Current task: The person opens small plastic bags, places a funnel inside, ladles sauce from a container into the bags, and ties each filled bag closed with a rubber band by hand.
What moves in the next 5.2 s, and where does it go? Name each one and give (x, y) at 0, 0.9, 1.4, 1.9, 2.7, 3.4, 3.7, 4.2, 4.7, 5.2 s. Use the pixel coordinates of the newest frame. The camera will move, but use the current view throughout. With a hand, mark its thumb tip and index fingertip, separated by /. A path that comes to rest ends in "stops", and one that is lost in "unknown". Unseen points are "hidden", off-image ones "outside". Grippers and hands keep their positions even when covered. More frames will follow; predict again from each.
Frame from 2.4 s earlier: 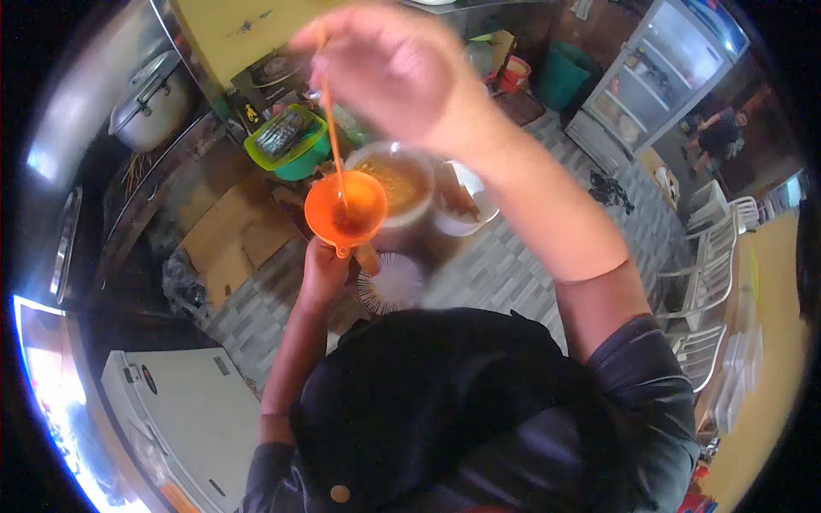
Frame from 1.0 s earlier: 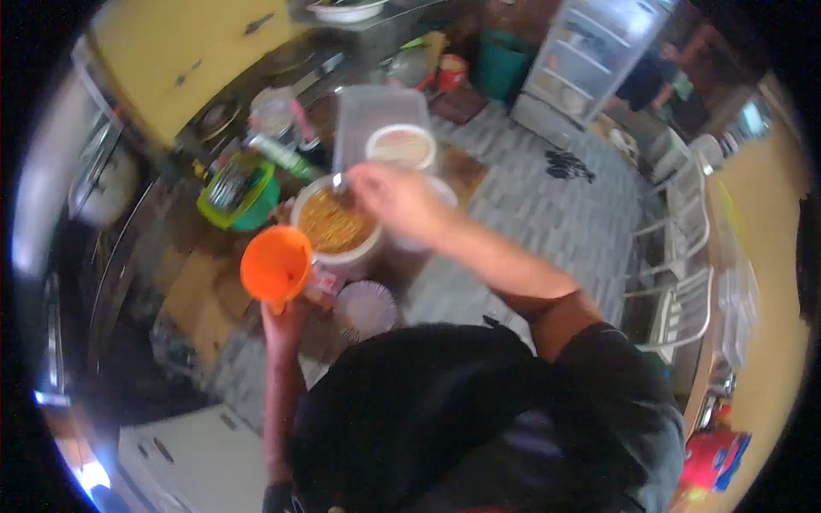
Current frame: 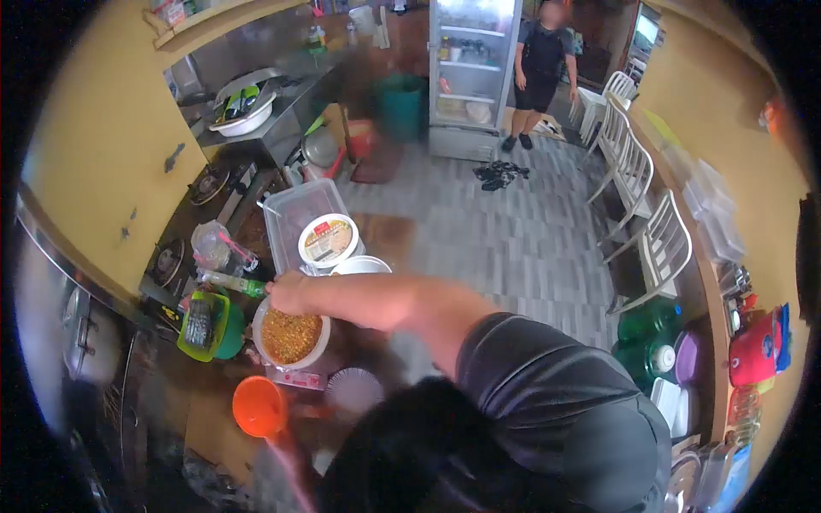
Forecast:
orange plastic funnel: (259, 407) (259, 404) (249, 401) (245, 403) (243, 406) (257, 365) (259, 364) (254, 360) stops
metal ladle: (273, 292) (272, 326) (252, 324) (267, 279) (288, 292) (256, 285) (250, 304) (246, 307) (249, 286) (227, 318)
small clear plastic sauce bag: (305, 412) (309, 408) (300, 410) (293, 411) (291, 416) (295, 390) (300, 388) (288, 385) stops
left hand: (285, 416)/(278, 400) (280, 406)/(273, 396) (274, 408)/(270, 397) (266, 416)/(259, 406) (266, 417)/(262, 409) (276, 384)/(275, 373) (279, 382)/(276, 369) (271, 374)/(266, 360) stops
right hand: (280, 302)/(278, 297) (279, 332)/(281, 328) (261, 330)/(261, 325) (270, 237)/(266, 243) (295, 238)/(292, 244) (275, 199)/(271, 209) (265, 222)/(258, 238) (260, 221)/(253, 231) (276, 186)/(267, 201) (260, 262)/(249, 271)

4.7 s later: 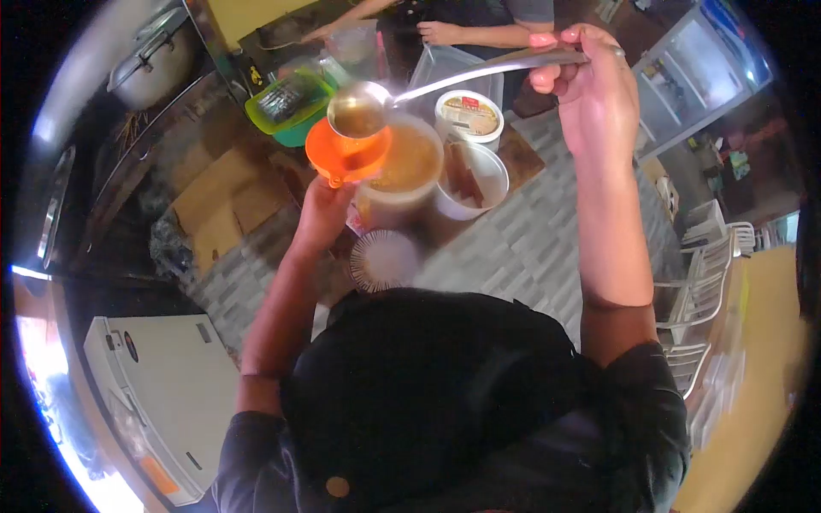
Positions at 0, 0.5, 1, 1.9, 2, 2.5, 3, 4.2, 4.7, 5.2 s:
orange plastic funnel: (348, 151) (342, 153) (332, 153) (330, 204) (331, 203) (336, 195) (337, 184) (354, 180) (363, 175) (352, 176)
metal ladle: (450, 80) (447, 75) (417, 107) (419, 122) stops
thin orange stick: hidden hidden hidden hidden hidden hidden (453, 107) (387, 85) (358, 146) (438, 87)
small clear plastic sauce bag: (362, 209) (359, 211) (351, 213) (354, 252) (353, 253) (360, 243) (353, 228) (364, 231) (363, 227) (363, 222)
left hand: (354, 182)/(359, 168) (353, 183)/(357, 168) (343, 183)/(346, 168) (340, 230)/(342, 216) (340, 232)/(342, 218) (344, 221)/(347, 209) (345, 215)/(353, 206) (355, 214)/(362, 205) (363, 209)/(372, 202) (354, 207)/(359, 198)
right hand: (593, 37)/(569, 36) (614, 78)/(570, 66) (444, 78)/(439, 78) (438, 179)/(435, 175) (434, 172)/(433, 166) (428, 178)/(439, 172) (482, 65)/(484, 68) outside (350, 99)/(354, 92) outside

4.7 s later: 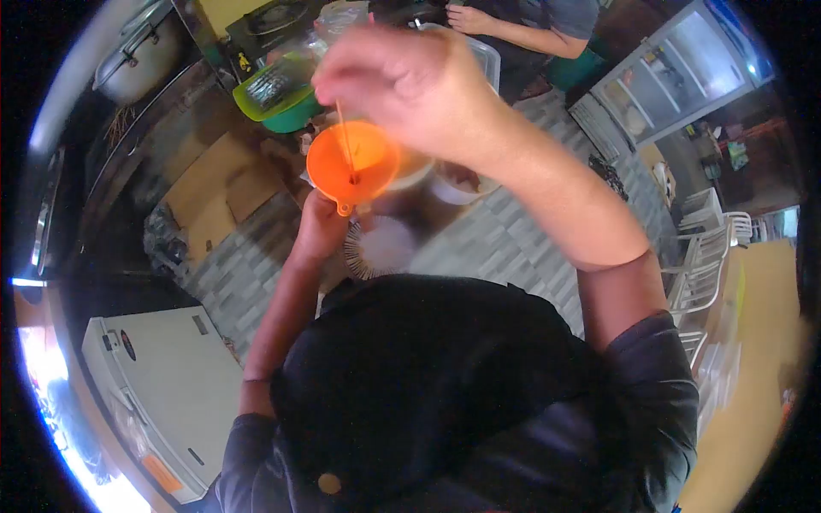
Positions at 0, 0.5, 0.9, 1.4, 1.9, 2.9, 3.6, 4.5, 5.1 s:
orange plastic funnel: (353, 163) (341, 164) (332, 184) (331, 185) (405, 109) (395, 243) (379, 243) stops
thin orange stick: (344, 135) (434, 67) hidden hidden hidden hidden hidden hidden hidden
small clear plastic sauce bag: (355, 216) (354, 212) (352, 230) (349, 225) (345, 220) (331, 213) (348, 217) (349, 209) (350, 194)
left hand: (354, 197)/(363, 190) (345, 195)/(350, 186) (343, 216)/(346, 202) (345, 214)/(353, 203) (348, 208)/(355, 202) (333, 210)/(335, 201) (348, 210)/(343, 203) (377, 224)/(373, 199) (373, 195)/(370, 182)
right hand: (334, 83)/(340, 75) outside (437, 109)/(435, 104) (386, 217)/(364, 199) (432, 144)/(426, 139) (420, 248)/(412, 242) (371, 231)/(368, 197) (362, 190)/(344, 184) (353, 173)/(339, 170)

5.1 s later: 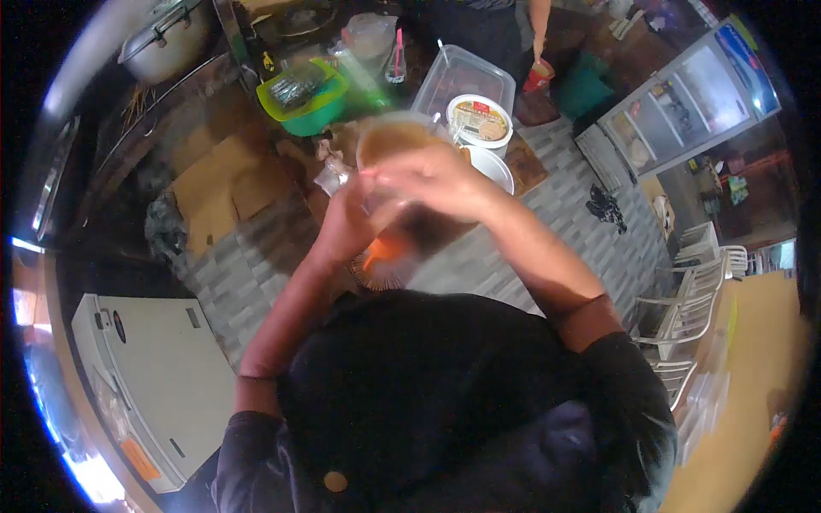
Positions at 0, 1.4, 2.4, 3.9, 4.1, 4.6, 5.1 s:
small clear plastic sauce bag: (376, 199) (398, 200) (429, 176) (373, 162) (373, 158) (362, 167) (366, 174)
left hand: (397, 203)/(394, 190) (395, 208)/(401, 182) (429, 171)/(438, 162) (358, 128)/(377, 137) (363, 135)/(377, 145) (335, 137)/(350, 133) (337, 148)/(355, 147)
right hand: (384, 179)/(368, 175) (430, 176)/(406, 176) (424, 149)/(409, 146) (387, 211)/(401, 177) (408, 202)/(419, 171) (407, 220)/(395, 189) (402, 226)/(394, 199)

